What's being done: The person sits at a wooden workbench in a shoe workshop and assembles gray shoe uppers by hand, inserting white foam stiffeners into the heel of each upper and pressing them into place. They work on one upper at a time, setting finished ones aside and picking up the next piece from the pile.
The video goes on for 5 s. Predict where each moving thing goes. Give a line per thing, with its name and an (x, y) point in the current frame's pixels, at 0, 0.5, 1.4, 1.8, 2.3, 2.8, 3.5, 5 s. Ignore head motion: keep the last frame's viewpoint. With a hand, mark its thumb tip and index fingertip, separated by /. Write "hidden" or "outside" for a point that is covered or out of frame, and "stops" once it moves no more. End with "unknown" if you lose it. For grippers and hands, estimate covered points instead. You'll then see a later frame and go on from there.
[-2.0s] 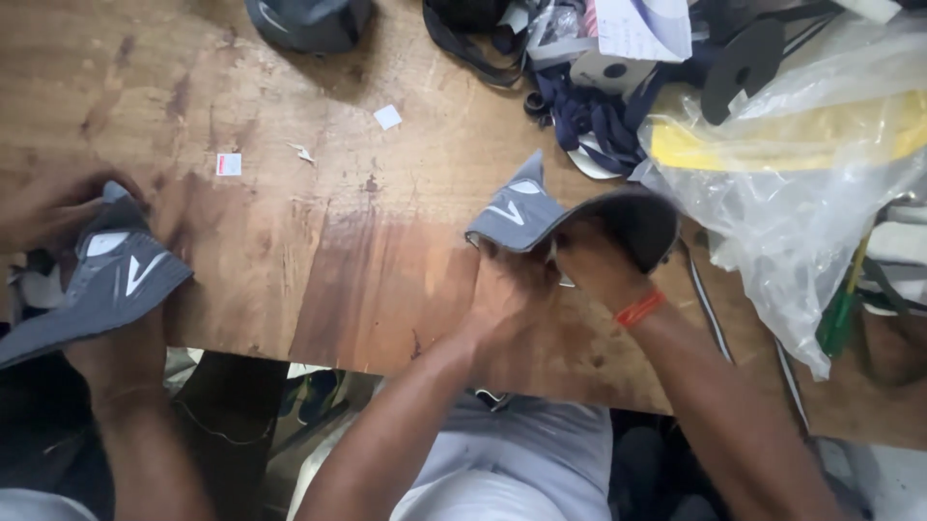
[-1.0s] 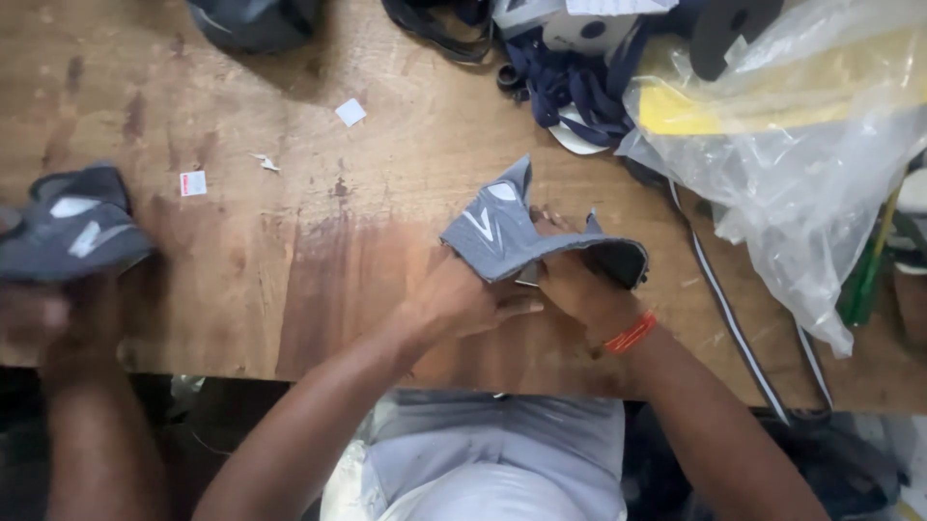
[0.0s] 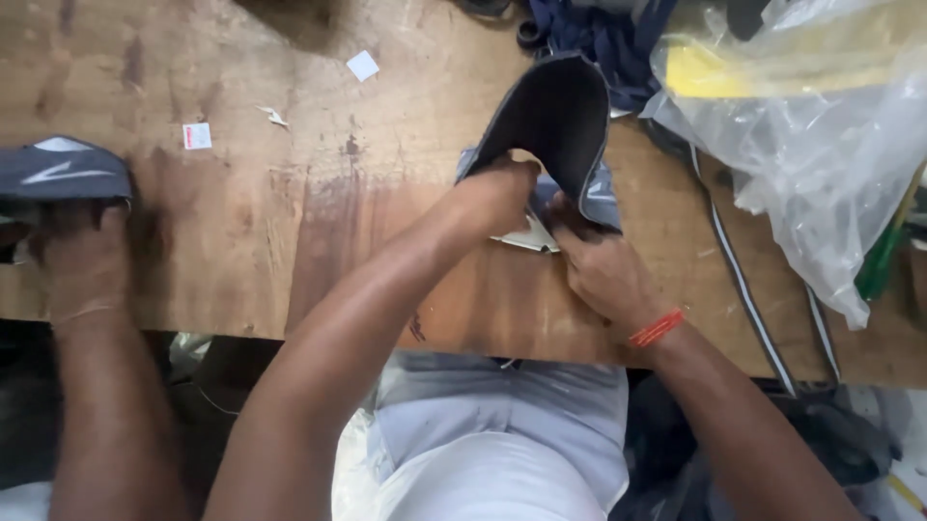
gray shoe upper with white logo: (543, 152) (535, 189) (535, 207) (528, 213) (529, 181) (539, 187) (534, 225) (552, 180)
left hand: (516, 208)/(531, 192) (515, 254)/(520, 205) (532, 216)/(528, 219) (511, 235)/(515, 217) (531, 201)/(526, 193) (517, 213)/(527, 181) (516, 243)/(524, 210) (510, 227)/(517, 214)
right hand: (572, 247)/(546, 210) (550, 237)/(535, 200) (546, 260)/(543, 219) (544, 255)/(530, 200) (543, 233)/(532, 192) (546, 241)/(547, 200) (525, 252)/(511, 200) (514, 234)/(523, 196)

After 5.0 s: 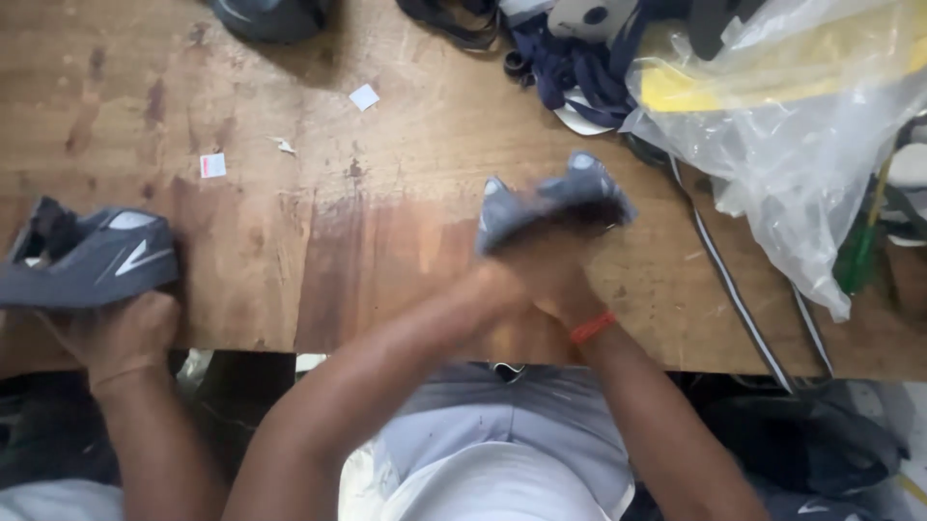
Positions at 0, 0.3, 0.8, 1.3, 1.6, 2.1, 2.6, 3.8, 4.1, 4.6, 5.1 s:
gray shoe upper with white logo: (553, 207) (484, 214) (495, 219) (513, 200) (509, 212) (509, 226) (506, 238) (509, 217) (498, 214) (542, 204) (552, 206)
left hand: (514, 250)/(521, 239) (488, 233)/(490, 215) (518, 254)/(517, 207) (528, 208)/(533, 179) (524, 207)/(523, 178) (499, 229)/(500, 195) (490, 255)/(493, 212) (545, 296)/(537, 249) (529, 256)/(507, 213) (483, 228)/(490, 213) (504, 220)/(495, 204)
right hand: (517, 256)/(526, 221) (521, 243)/(518, 228) (530, 252)/(518, 226) (553, 236)/(548, 219) (537, 241)/(532, 223) (540, 257)/(536, 238) (507, 306)/(515, 255) (573, 246)/(598, 217) (560, 204)/(551, 176) (525, 223)/(514, 197) (517, 234)/(515, 191)

